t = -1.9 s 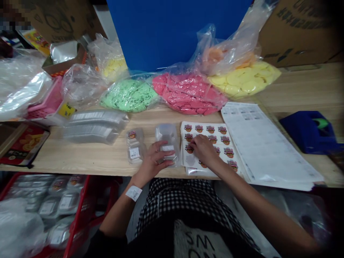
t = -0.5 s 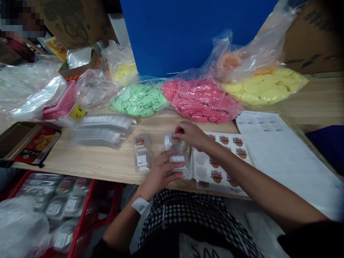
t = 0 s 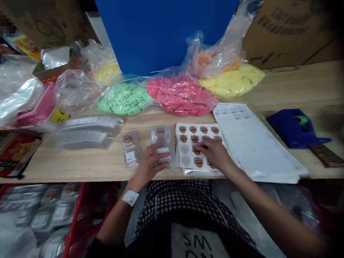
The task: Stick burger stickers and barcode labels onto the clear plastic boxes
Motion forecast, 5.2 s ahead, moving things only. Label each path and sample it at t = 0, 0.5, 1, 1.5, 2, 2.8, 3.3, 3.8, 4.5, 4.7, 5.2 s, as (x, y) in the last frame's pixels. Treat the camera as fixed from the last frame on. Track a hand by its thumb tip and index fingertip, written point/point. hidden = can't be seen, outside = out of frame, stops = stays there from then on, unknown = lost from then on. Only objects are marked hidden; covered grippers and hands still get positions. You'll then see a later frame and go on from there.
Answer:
clear plastic box: (162, 143) (157, 142) (150, 141) (130, 150) stops
burger sticker: (160, 131) (153, 127) (147, 125) (127, 139) stops
burger sticker: (198, 163) (198, 163) (198, 163) (198, 163) (198, 163) (198, 163) (199, 162) (173, 132) (162, 133) (162, 134) (161, 135)
white barcode label: (130, 197) (128, 201) (122, 206) (102, 208) (113, 213) (136, 203) (137, 204) (136, 205) (135, 203) (135, 203) (133, 210)
left hand: (168, 165)/(170, 155) (163, 164)/(153, 144) (155, 163)/(144, 143) (135, 167)/(128, 150) (142, 164)/(138, 150) (171, 166)/(170, 153) (171, 166)/(169, 151) (171, 167)/(167, 149) (172, 168)/(167, 149) (172, 168)/(167, 149) (175, 173)/(174, 167)
right hand: (197, 146)/(197, 150) (200, 156)/(200, 159) (191, 146)/(188, 149) (206, 154)/(204, 156) (206, 155)/(202, 156) (200, 156)/(200, 158) (201, 157)/(202, 161) (172, 126)/(174, 128) (163, 129)/(161, 129) (162, 129)/(161, 125) (134, 207)/(131, 199)

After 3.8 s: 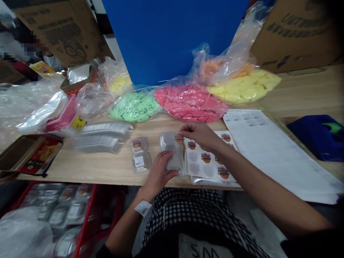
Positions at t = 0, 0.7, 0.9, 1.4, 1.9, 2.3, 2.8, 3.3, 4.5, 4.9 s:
clear plastic box: (172, 150) (172, 150) (172, 150) (172, 150) (172, 150) (172, 150) (172, 150) (172, 150) (152, 151) (139, 156)
burger sticker: (180, 138) (169, 139) (169, 140) (168, 141) (168, 141) (168, 141) (168, 141) (168, 141) (148, 137) (137, 146)
white barcode label: (143, 209) (142, 207) (142, 207) (140, 213) (167, 165) (172, 162) (172, 162) (172, 162) (152, 165) (140, 164)
left hand: (178, 173)/(174, 154) (179, 174)/(174, 154) (179, 174)/(174, 155) (183, 180)/(181, 174) (179, 174)/(165, 147) (180, 175)/(165, 146) (180, 175)/(166, 146) (180, 174)/(166, 146) (158, 177)/(138, 148) (147, 169)/(133, 150)
right hand: (179, 133)/(181, 134) (170, 135)/(168, 135) (169, 135)/(168, 131) (141, 210)/(138, 202) (169, 165)/(172, 168) (172, 157)/(175, 160) (172, 159)/(176, 160) (168, 156)/(172, 153) (183, 167)/(182, 173) (250, 156)/(244, 148)

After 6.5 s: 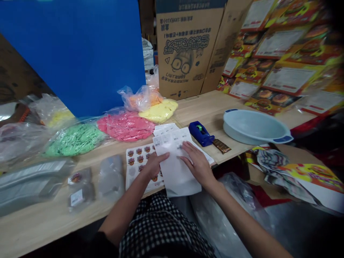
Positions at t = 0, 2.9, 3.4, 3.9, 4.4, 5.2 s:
white barcode label: hidden hidden (140, 168) (144, 154) (103, 216) (62, 252)
white barcode label: hidden hidden (228, 142) (204, 146) (143, 164) (106, 184)
white barcode label sheet: (176, 162) (172, 188) (185, 173) (182, 150) stops
right hand: (183, 158)/(181, 147) (190, 165)/(185, 167) (233, 143)/(229, 143) (213, 146)/(206, 146) (145, 170)/(142, 162) (103, 182)/(108, 181)

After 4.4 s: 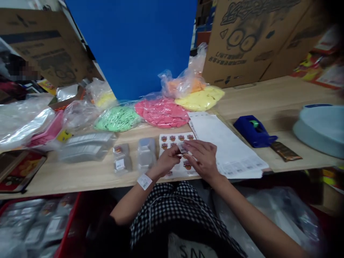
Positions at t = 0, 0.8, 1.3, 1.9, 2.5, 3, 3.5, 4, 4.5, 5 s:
clear plastic box: (146, 153) (146, 153) (146, 153) (146, 153) (146, 153) (146, 153) (146, 153) (146, 153) (145, 154) (129, 151)
burger sticker: (187, 165) (187, 165) (187, 165) (187, 165) (187, 165) (183, 158) (155, 144) (149, 145) (145, 144) (128, 140)
white barcode label: (144, 181) (113, 196) (113, 195) (113, 195) (113, 195) (113, 195) (112, 197) (112, 196) (109, 195) (98, 202)
white barcode label: (182, 148) (144, 158) (144, 160) (145, 161) (144, 159) (144, 159) (144, 159) (144, 159) (143, 162) (127, 158)
left hand: (180, 163)/(192, 149) (149, 170)/(141, 148) (148, 170)/(141, 148) (148, 170)/(141, 149) (147, 169)/(149, 160) (147, 169)/(149, 160) (146, 169)/(149, 161) (146, 169)/(149, 161) (144, 169)/(143, 156) (130, 167)/(124, 151)
right hand: (186, 153)/(183, 145) (143, 156)/(146, 156) (143, 157)/(145, 158) (144, 158)/(146, 148) (175, 151)/(176, 154) (176, 151)/(177, 154) (147, 136)/(150, 138) (143, 138)/(143, 139) (149, 133)/(149, 132) (136, 153)/(140, 156)

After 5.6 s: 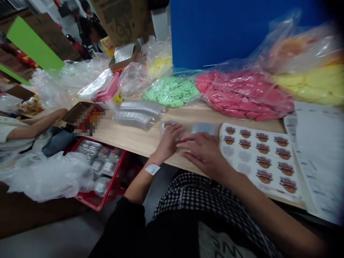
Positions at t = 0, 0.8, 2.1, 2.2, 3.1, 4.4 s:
burger sticker: (264, 162) (264, 162) (264, 162) (264, 162) (262, 158) (205, 123)
white barcode label: (153, 169) (203, 147) stops
white barcode label: (175, 138) (167, 140) stops
left hand: (183, 142)/(185, 130) (207, 161)/(202, 132) (204, 157)/(210, 146) stops
right hand: (182, 152)/(177, 148) (206, 143)/(207, 146) (268, 152)/(262, 155) (274, 155)/(267, 157) (268, 153)/(264, 158) (205, 120)/(206, 121)

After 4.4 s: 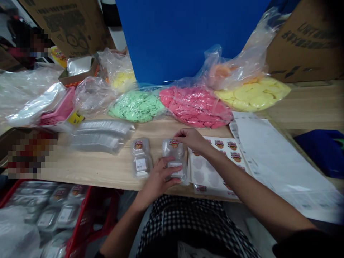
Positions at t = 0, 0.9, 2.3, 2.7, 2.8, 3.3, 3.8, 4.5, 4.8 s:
clear plastic box: (175, 158) (164, 154) (141, 158) stops
burger sticker: (174, 143) (160, 137) (138, 146) stops
burger sticker: (209, 152) (209, 152) (209, 152) (209, 152) (209, 152) (209, 152) (182, 147) (174, 145) (174, 145)
white barcode label: (175, 166) (162, 163) (140, 166) stops
left hand: (181, 182)/(183, 168) (170, 177)/(164, 156) unknown
right hand: (174, 139)/(175, 139) (187, 139)/(185, 143) (217, 150)/(214, 152) (210, 147)/(208, 149) (209, 147)/(208, 149) (212, 147)/(212, 151) (185, 142)/(186, 142) (174, 140)/(175, 140) (174, 140)/(174, 140)

